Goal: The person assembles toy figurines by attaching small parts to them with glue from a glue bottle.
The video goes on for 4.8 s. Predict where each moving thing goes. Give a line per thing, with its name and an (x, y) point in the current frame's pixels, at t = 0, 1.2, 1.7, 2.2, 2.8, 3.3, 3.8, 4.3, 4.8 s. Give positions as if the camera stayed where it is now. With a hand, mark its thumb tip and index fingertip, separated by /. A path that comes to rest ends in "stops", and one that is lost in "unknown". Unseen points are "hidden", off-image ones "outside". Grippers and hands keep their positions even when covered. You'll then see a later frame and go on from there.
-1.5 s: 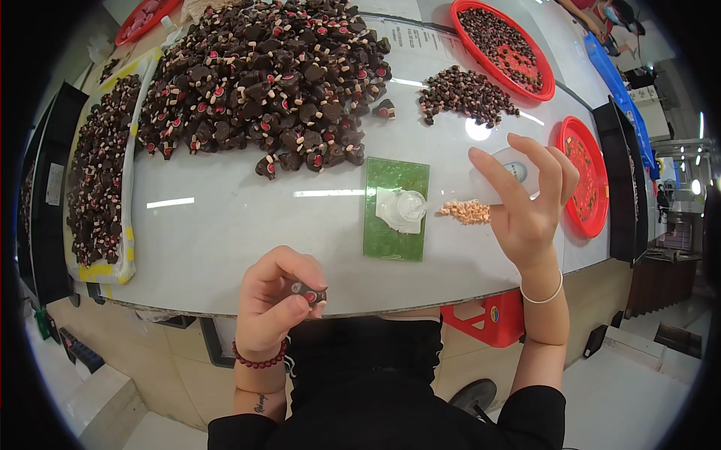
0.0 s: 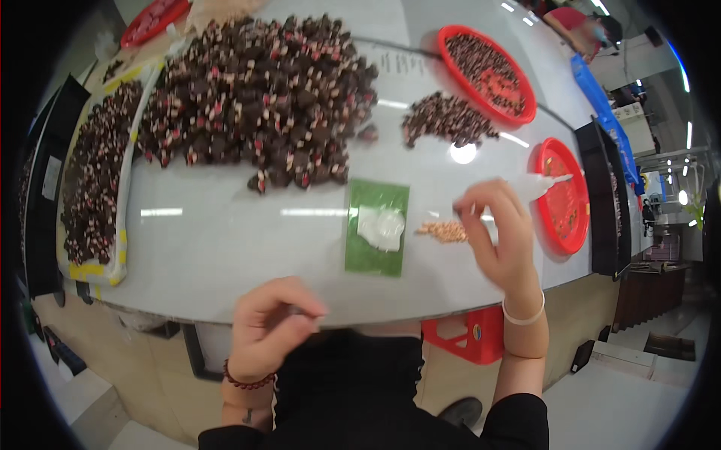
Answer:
brown bear figurine with red badge: (302, 314) (371, 330) (363, 332) (383, 335) (386, 340) (386, 345) (372, 336) (375, 326) (360, 327)
small dark brown toy part: (458, 209) (431, 233) (411, 222) (400, 359) (395, 341) (392, 344) (367, 330) (371, 317) (358, 320)
tiny beige toy limb: hidden hidden hidden hidden hidden hidden (482, 243) (488, 299) (451, 263)
left hand: (307, 324)/(314, 311) (361, 322)/(385, 326) (351, 334)/(367, 317) (381, 363)/(383, 314) (397, 355)/(394, 326) (399, 376)/(397, 335) (372, 359)/(383, 318) (364, 337)/(385, 310) (362, 351)/(378, 310)
right hand: (461, 222)/(460, 211) (433, 243)/(437, 234) (423, 230)/(423, 225) (404, 333)/(403, 344) (412, 337)/(397, 344) (465, 313)/(471, 311) (487, 250)/(491, 241) (481, 295)/(493, 291) (447, 263)/(447, 253)

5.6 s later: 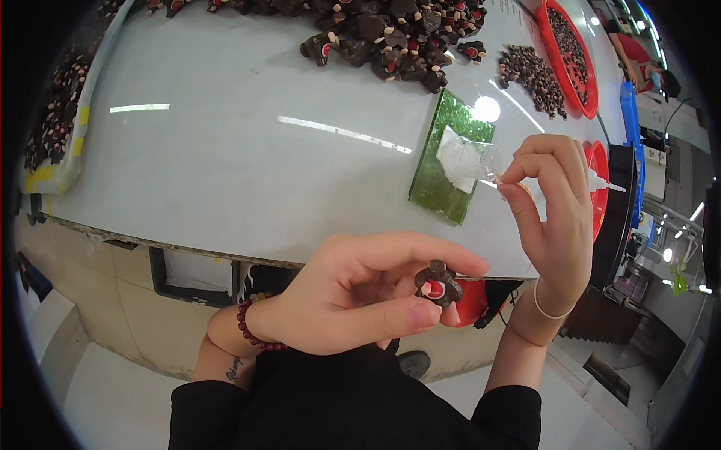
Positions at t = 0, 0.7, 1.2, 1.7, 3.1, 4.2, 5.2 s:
brown bear figurine with red badge: (437, 286) (435, 274) (443, 267) (447, 277) hidden hidden hidden
brown bear figurine with red badge: (319, 48) (319, 48) (319, 48) (319, 48) (319, 48) (437, 270) (425, 290)
small dark brown toy part: (437, 268) (435, 255) (441, 246) (444, 259) hidden hidden hidden
tiny beige toy limb: (497, 182) (493, 181) (470, 296) (470, 292) hidden hidden hidden
tiny beige toy limb: hidden hidden hidden hidden hidden (513, 207) (499, 192)
left hand: (438, 310)/(464, 265) (432, 302)/(450, 238) (425, 294)/(458, 236) (441, 313)/(445, 260) (291, 63)/(298, 22) (402, 230)/(447, 263) (442, 305)/(440, 298)
right hand: (509, 186)/(522, 177) (507, 188)/(520, 176) (449, 289)/(480, 291) (455, 282)/(481, 280) (520, 262)/(518, 255) (516, 223)/(523, 219) (469, 278)/(474, 278)

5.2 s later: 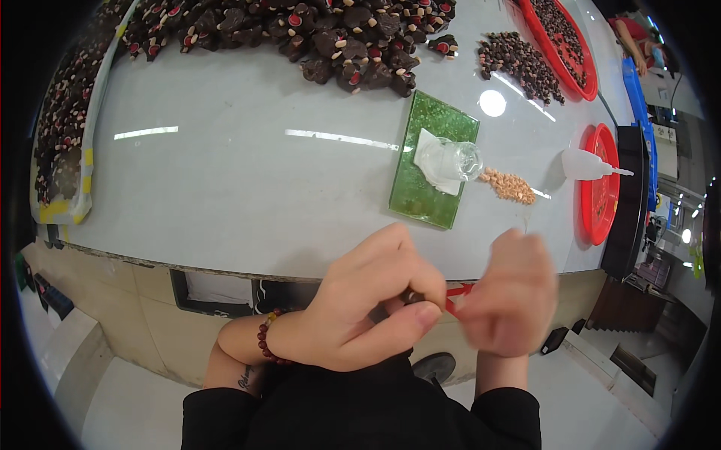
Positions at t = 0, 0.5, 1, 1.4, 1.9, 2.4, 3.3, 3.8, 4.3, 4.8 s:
brown bear figurine with red badge: (412, 298) (412, 297) (414, 306) (438, 310) (436, 322) (408, 314) (437, 299) (410, 276) (423, 298) (429, 313)
tiny beige toy limb: (494, 191) (476, 180) (452, 326) (460, 318) (458, 326) hidden hidden hidden hidden hidden
small dark brown toy part: hidden hidden hidden hidden hidden (496, 88) (449, 298) (484, 169) (462, 329) (442, 313)
left hand: (427, 314)/(428, 306) (409, 322)/(409, 272) (383, 287)/(427, 283) (410, 294)/(445, 290) (422, 317)/(452, 309) (396, 308)/(423, 308) (435, 299)/(445, 278) (401, 290)/(413, 252) (419, 341)/(436, 270) (439, 335)/(445, 296)
right hand: (462, 284)/(463, 285) (495, 182)/(501, 173) (434, 308)/(457, 309) (438, 326)/(467, 310) (551, 140)/(552, 127) (505, 93)/(501, 82) (457, 285)/(467, 283) (491, 182)/(500, 178) (467, 289)/(477, 305) (457, 303)/(449, 321)

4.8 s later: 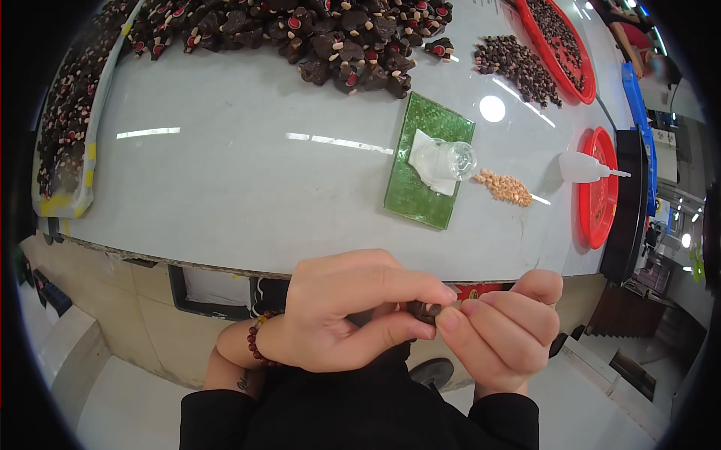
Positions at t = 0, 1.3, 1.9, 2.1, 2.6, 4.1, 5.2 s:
brown bear figurine with red badge: hidden hidden (259, 141) (252, 157) (262, 165) (379, 306) (447, 300)
tiny beige toy limb: hidden hidden (521, 203) (521, 203) (526, 203) (465, 176) (459, 300)
left hand: (431, 332)/(436, 292) (269, 71)/(259, 31) (254, 142)/(260, 131) (261, 160)/(259, 144) (257, 169)/(265, 155) (381, 332)/(387, 306) (435, 304)/(449, 281)
right hand: (449, 301)/(440, 317) (481, 281)/(499, 284) (527, 218)/(534, 211) (524, 212)/(532, 206) (529, 215)/(537, 208) (485, 180)/(489, 168) (448, 297)/(473, 290)

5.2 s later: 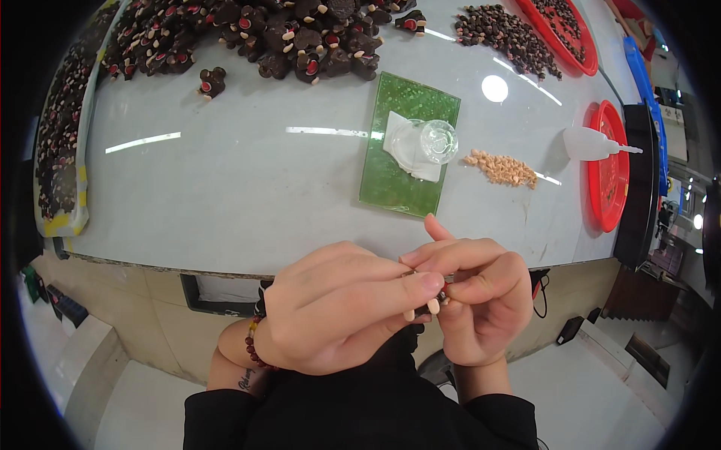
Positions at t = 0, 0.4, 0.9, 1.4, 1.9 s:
brown bear figurine with red badge: (430, 301) (406, 317) (339, 332) (363, 296) (402, 313)
tiny beige toy limb: (445, 300) (424, 327) hidden hidden hidden
small dark brown toy part: hidden hidden (520, 71) (510, 84) (423, 313)
left hand: (420, 305)/(430, 282) (412, 337)/(409, 304) (317, 333)/(340, 318) (377, 308)/(392, 296) (415, 327)/(421, 314)
right hand: (433, 297)/(459, 291) (479, 306)/(498, 300) (526, 76)/(534, 73) (521, 94)/(522, 83) (427, 303)/(438, 289)

